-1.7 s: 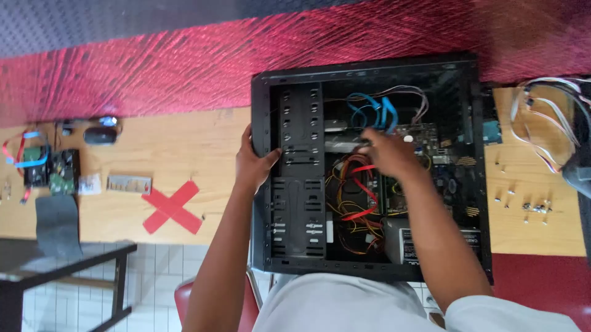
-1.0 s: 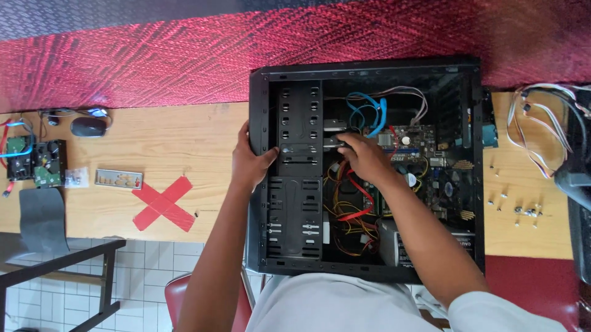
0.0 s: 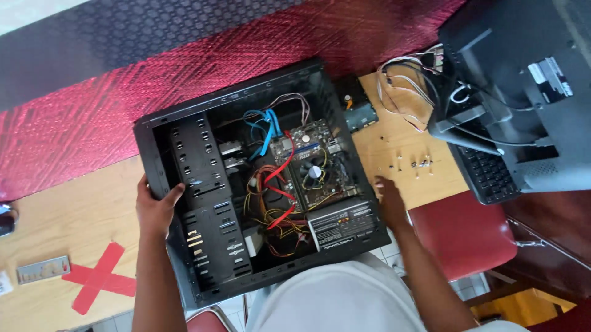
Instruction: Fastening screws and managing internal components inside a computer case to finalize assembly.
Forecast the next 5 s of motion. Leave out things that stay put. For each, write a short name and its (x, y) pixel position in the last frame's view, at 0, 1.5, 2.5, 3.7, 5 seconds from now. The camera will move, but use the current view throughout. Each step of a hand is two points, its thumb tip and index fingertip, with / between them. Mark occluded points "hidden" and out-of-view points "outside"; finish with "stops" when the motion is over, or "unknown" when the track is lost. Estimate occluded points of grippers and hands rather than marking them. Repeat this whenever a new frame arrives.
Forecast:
screwdriver with black and green handle: hidden (379, 176) (354, 235) (322, 164) (330, 144)
small metal screw: hidden hidden (266, 247) (250, 192) (269, 145)
left hand: (185, 187)/(151, 174) (299, 235)/(303, 218) (270, 253)/(265, 243) (251, 193)/(253, 186) (249, 164)/(247, 161)
right hand: (378, 199)/(380, 175) (355, 208)/(367, 198) (371, 249)/(357, 221) (350, 150)/(337, 153) (355, 133)/(345, 138)

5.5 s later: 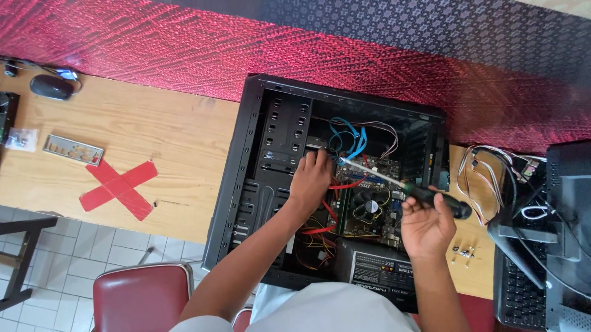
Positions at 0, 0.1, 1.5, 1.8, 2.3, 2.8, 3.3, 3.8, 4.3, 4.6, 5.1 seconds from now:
screwdriver with black and green handle: (409, 188) (407, 183) (345, 146) (347, 145) (348, 144) (339, 141) (338, 141) (333, 140) (304, 119) (304, 126) (306, 133)
small metal screw: (340, 159) (335, 154) (290, 147) (292, 146) (290, 148) (286, 148) (287, 150) (285, 150) hidden hidden hidden
right hand: (441, 196)/(430, 187) (441, 192)/(429, 181) (359, 151)/(367, 136) (360, 148)/(368, 134) (360, 146)/(369, 131) (346, 139)/(354, 126) (345, 139)/(353, 127) (334, 142)/(344, 128) (304, 128)/(298, 94) (298, 129)/(297, 106) (304, 135)/(298, 117)

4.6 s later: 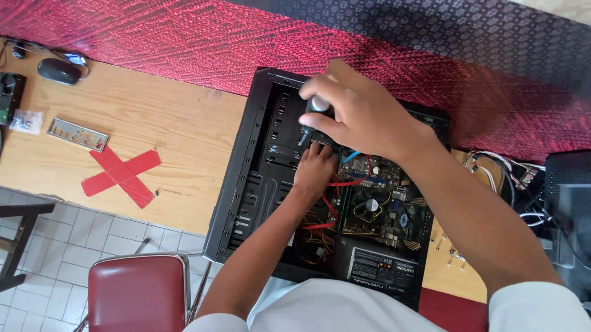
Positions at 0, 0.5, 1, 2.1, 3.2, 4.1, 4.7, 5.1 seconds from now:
right hand: (307, 119)/(308, 97) (313, 125)/(308, 107) (306, 123)/(312, 101) (312, 113)/(324, 96) (332, 117)/(323, 101) (332, 116)/(322, 81) (308, 117)/(301, 92) (303, 117)/(320, 96)

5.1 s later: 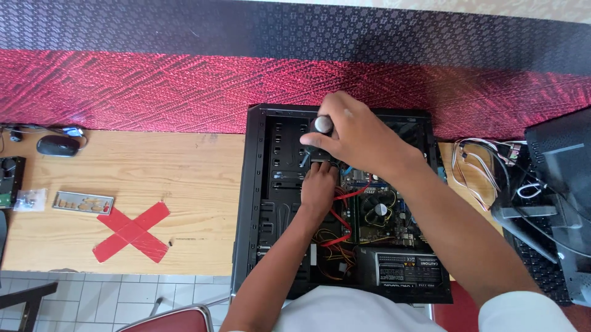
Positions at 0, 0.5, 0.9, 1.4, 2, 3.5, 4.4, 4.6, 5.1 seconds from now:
right hand: (308, 137)/(319, 116) (314, 138)/(303, 121) (306, 134)/(314, 113) (315, 137)/(314, 116) (325, 134)/(313, 124) (314, 141)/(304, 123) (303, 144)/(309, 123) (304, 142)/(318, 117) (314, 138)/(303, 124)

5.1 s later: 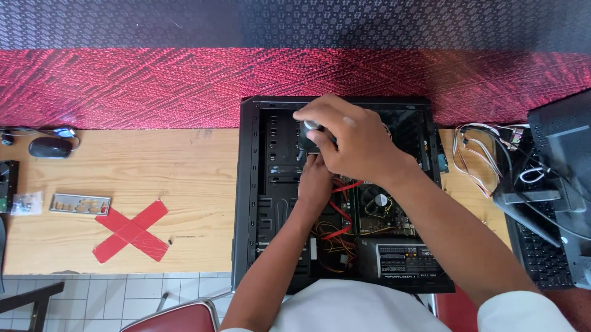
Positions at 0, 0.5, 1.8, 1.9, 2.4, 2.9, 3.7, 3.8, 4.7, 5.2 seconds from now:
right hand: (308, 132)/(296, 118) (304, 131)/(294, 110) (302, 136)/(304, 115) (298, 138)/(309, 109) (311, 134)/(301, 117) (302, 141)/(299, 115) (304, 142)/(297, 122) (314, 141)/(299, 131) (304, 138)/(308, 117) (307, 148)/(290, 131)

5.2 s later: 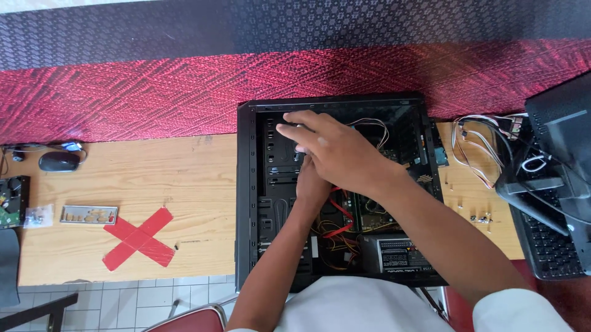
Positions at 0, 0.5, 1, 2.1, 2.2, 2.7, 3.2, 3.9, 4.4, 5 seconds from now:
screwdriver with black and green handle: (301, 140) (302, 141) (308, 136) (477, 223) (466, 220) (457, 208) (447, 223) (424, 255) (428, 255) (429, 264)
small metal screw: hidden hidden hidden hidden hidden hidden hidden (362, 231) (372, 237) (362, 244)
left hand: (327, 172)/(330, 159) (327, 175)/(329, 161) (327, 176)/(328, 160) (318, 188)/(301, 159) (317, 187)/(300, 160) (311, 183)/(304, 164) (417, 266)/(420, 247) (358, 231)/(370, 233) (369, 238)/(377, 232) (360, 243)/(363, 241)
right hand: (297, 146)/(280, 130) (298, 138)/(288, 125) (302, 134)/(300, 120) (458, 234)/(463, 228) (450, 231)/(456, 224) (450, 212)/(456, 211) (417, 245)/(432, 242) (430, 268)/(409, 244) (437, 270)/(415, 241) (459, 282)/(442, 258)

